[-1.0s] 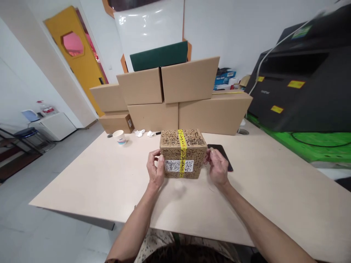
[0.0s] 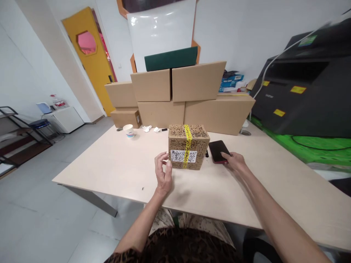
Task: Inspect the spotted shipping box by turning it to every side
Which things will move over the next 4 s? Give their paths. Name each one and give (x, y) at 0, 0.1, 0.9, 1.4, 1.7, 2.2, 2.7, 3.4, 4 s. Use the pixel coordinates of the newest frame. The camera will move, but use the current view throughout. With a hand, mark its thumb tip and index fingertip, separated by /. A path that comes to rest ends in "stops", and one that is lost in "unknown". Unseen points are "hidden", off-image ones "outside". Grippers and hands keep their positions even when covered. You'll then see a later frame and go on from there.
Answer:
spotted cardboard shipping box with yellow tape: (188, 147) (188, 147) (188, 147) (188, 147) (188, 147) (188, 147) (188, 147) (188, 147) (183, 139)
smartphone with red edge: (219, 151) (224, 151) (191, 143) (188, 140) (188, 141) (204, 142) (233, 159) (231, 159) (230, 160)
left hand: (169, 163)/(168, 156) (172, 165)/(172, 158) (189, 155)/(190, 148) (185, 151)/(185, 143) (184, 151)/(186, 145) (187, 154)/(189, 144) (166, 152)/(165, 145) (168, 153)/(167, 149) (177, 154)/(177, 141)
right hand: (218, 149)/(226, 154) (224, 147)/(230, 156) (197, 150)/(199, 137) (192, 146)/(194, 134) (191, 147)/(196, 134) (201, 154)/(210, 138) (232, 159)/(240, 157) unknown

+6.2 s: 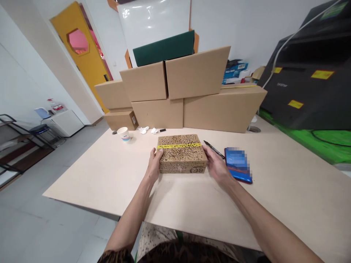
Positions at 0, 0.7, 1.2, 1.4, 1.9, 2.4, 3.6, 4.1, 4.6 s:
spotted cardboard shipping box with yellow tape: (182, 153) (188, 152) (189, 152) (185, 146) (192, 146) (187, 160) (190, 155) (188, 152) (183, 146)
right hand: (207, 147)/(200, 146) (220, 144)/(212, 144) (218, 146)/(213, 142) (219, 145)/(210, 144) (210, 150)/(205, 147) (207, 151)/(203, 146) (212, 147)/(212, 143) (206, 151)/(196, 149) (205, 163)/(195, 146)

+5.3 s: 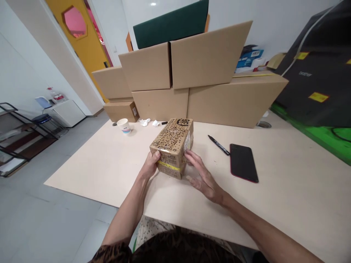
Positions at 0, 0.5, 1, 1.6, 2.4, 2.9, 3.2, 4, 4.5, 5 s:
spotted cardboard shipping box with yellow tape: (173, 146) (174, 136) (192, 145) (201, 164) (192, 166) stops
smartphone with red edge: (243, 162) (243, 162) (243, 162) (241, 156) (246, 158) (247, 164) (197, 170) (182, 159) (192, 165) (254, 158)
left hand: (159, 151)/(165, 139) (172, 150)/(146, 134) (174, 168)/(161, 135) (174, 178)/(168, 139) (167, 174)/(156, 142) (185, 195)/(184, 172) (194, 194)/(193, 168) (180, 182)/(178, 157) (182, 187)/(181, 160) (157, 175)/(155, 158)
right hand: (188, 179)/(183, 154) (191, 160)/(187, 154) (225, 146)/(213, 137) (233, 156)/(244, 151) (233, 161)/(252, 155) (250, 174)/(257, 158) (202, 179)/(208, 156) (186, 170)/(192, 148) (202, 175)/(208, 154) (258, 157)/(265, 155)

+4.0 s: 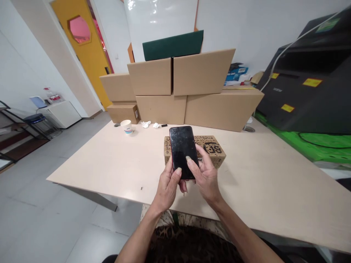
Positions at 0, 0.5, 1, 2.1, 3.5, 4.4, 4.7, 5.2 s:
spotted cardboard shipping box with yellow tape: (195, 153) (195, 153) (195, 153) (195, 153) (189, 138) (190, 139) (191, 134) (189, 137)
smartphone with red edge: (184, 152) (192, 157) (242, 156) (229, 150) (226, 142) stops
left hand: (183, 168)/(180, 152) (185, 172)/(182, 153) (163, 164)/(160, 152) (157, 160)/(155, 153) (161, 134)/(164, 133) (165, 139)/(164, 135) (165, 139)/(167, 135) (162, 138)/(166, 136)
right hand: (188, 159)/(191, 144) (201, 163)/(204, 149) (244, 154)/(250, 153) (232, 150)/(233, 148) (224, 138)/(211, 138) (216, 143)/(213, 139) (221, 141)/(215, 137) (223, 142)/(216, 138)

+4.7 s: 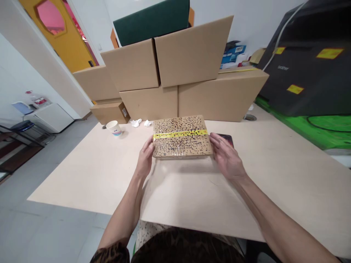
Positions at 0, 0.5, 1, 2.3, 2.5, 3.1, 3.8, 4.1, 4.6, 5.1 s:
spotted cardboard shipping box with yellow tape: (182, 137) (179, 141) (180, 141) (179, 147) (176, 148) (187, 161) (192, 174) (190, 176) (183, 162) (179, 148)
left hand: (153, 144)/(156, 136) (149, 142)/(156, 138) (147, 143)/(153, 138) (145, 141)/(152, 139) (144, 140)/(151, 137) (161, 155)/(167, 166) (144, 141)/(157, 145) (146, 163)/(159, 142) (152, 149)/(161, 142) (140, 141)/(154, 138)
right hand: (218, 140)/(212, 135) (220, 140)/(212, 136) (220, 141)/(210, 138) (220, 141)/(211, 139) (214, 146)/(206, 140) (197, 155)/(198, 148) (218, 149)/(221, 132) (244, 196)/(215, 141) (217, 159)/(210, 135) (216, 145)/(199, 146)

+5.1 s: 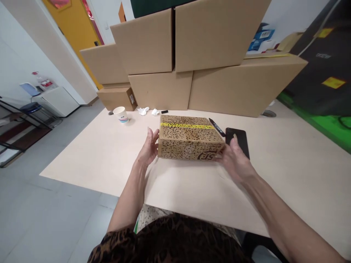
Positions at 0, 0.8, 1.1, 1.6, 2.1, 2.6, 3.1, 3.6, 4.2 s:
spotted cardboard shipping box with yellow tape: (190, 138) (187, 136) (189, 130) (199, 135) (209, 136) (212, 150) (208, 147) (202, 149) (202, 160)
left hand: (148, 128)/(162, 126) (153, 126)/(162, 126) (153, 130)/(159, 121) (173, 158)/(167, 123) (165, 135)/(174, 127) (167, 137)/(171, 132) (171, 146)/(166, 124) (171, 138)/(164, 122) (170, 142)/(167, 122)
right hand: (233, 137)/(211, 138) (232, 137)/(212, 138) (236, 138)/(216, 137) (248, 132)/(229, 133) unknown

